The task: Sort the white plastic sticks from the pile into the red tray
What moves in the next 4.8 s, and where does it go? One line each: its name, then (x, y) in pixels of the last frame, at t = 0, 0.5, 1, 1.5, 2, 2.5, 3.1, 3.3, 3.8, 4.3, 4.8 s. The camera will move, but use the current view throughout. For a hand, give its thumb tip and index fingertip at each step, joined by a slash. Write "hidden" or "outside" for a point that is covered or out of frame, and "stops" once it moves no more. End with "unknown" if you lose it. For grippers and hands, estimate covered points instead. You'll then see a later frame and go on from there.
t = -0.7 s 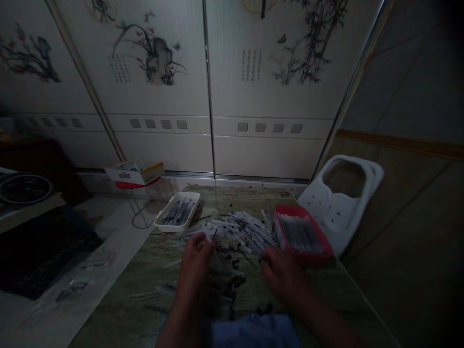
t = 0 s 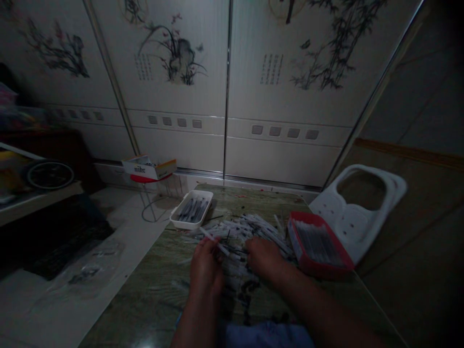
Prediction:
translucent white pen barrel: (214, 241) (225, 242) (231, 240) (235, 242) (230, 245) (231, 244) (237, 244) (239, 244) stops
left hand: (220, 240)/(214, 237) (222, 241)/(215, 238) (225, 240)/(220, 239) (227, 240)/(222, 239) (227, 240)/(223, 239) (228, 241)/(225, 240) (236, 242)/(231, 240) (238, 241)/(233, 240) (239, 241)/(232, 240) stops
right hand: (253, 256)/(248, 253) (261, 238)/(261, 239) (253, 234)/(254, 235) (248, 238)/(250, 226) (268, 257)/(266, 258) (267, 289)/(263, 288) (262, 254)/(261, 253) (260, 254)/(258, 250) (257, 253)/(257, 254) stops

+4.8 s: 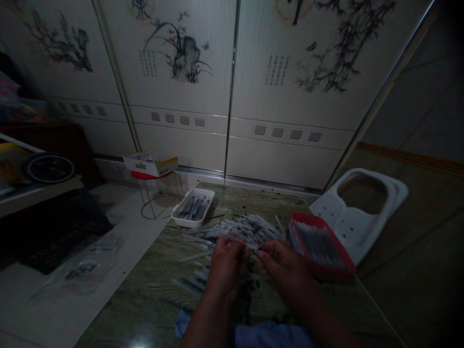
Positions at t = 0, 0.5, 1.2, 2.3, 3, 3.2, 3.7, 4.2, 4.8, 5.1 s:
translucent white pen barrel: (245, 244) (246, 243) (248, 245) (249, 244) (253, 245) (244, 245) (246, 232) (249, 235) (263, 240) (277, 252)
thin black-tipped pen refill: hidden hidden hidden hidden hidden (231, 233) (232, 234) (235, 230) (238, 231) (240, 231)
left hand: (245, 239)/(235, 237) (245, 239)/(236, 236) (247, 239)/(237, 236) (250, 241)/(241, 236) (253, 240)/(250, 238) (245, 237)/(243, 238) (255, 242)/(251, 233) (253, 241)/(248, 236) (255, 242)/(253, 245) (262, 250)/(258, 255)
right hand: (260, 251)/(260, 255) (261, 249)/(261, 258) (266, 247)/(262, 264) (268, 245)/(267, 266) (268, 248)/(264, 264) (264, 264)/(266, 273) (265, 286)/(264, 287) (276, 281)/(272, 280) (288, 267)/(287, 266) (305, 256)/(302, 255)

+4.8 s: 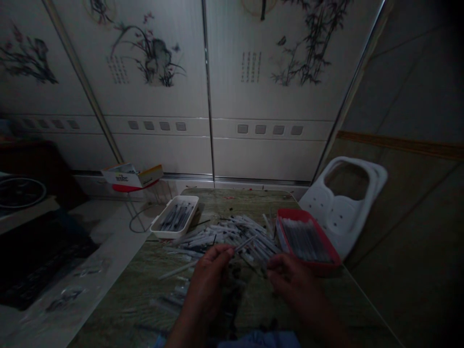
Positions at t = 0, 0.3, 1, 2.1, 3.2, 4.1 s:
translucent white pen barrel: (242, 246) (257, 257) (221, 235) (222, 236) (257, 253) (257, 257)
left hand: (233, 249)/(232, 252) (240, 257)/(238, 263) (214, 241)/(208, 254) (214, 243)/(212, 253) (240, 255)/(236, 262) (246, 259)/(239, 264)
right hand: (270, 271)/(269, 270) (285, 257)/(284, 256) (267, 278)/(260, 272) (254, 254)/(251, 257) (278, 242)/(277, 251) (271, 247)/(271, 257)

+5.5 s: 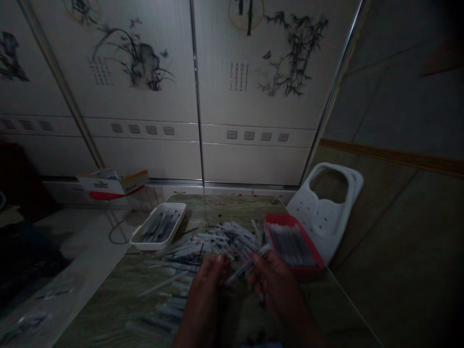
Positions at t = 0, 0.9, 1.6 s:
translucent white pen barrel: (247, 264) (292, 230) hidden
left hand: (222, 257)/(228, 260) (204, 255)/(207, 258) (182, 255)/(182, 256)
right hand: (255, 253)/(252, 262) (298, 230)/(298, 224) (267, 258)/(267, 261)

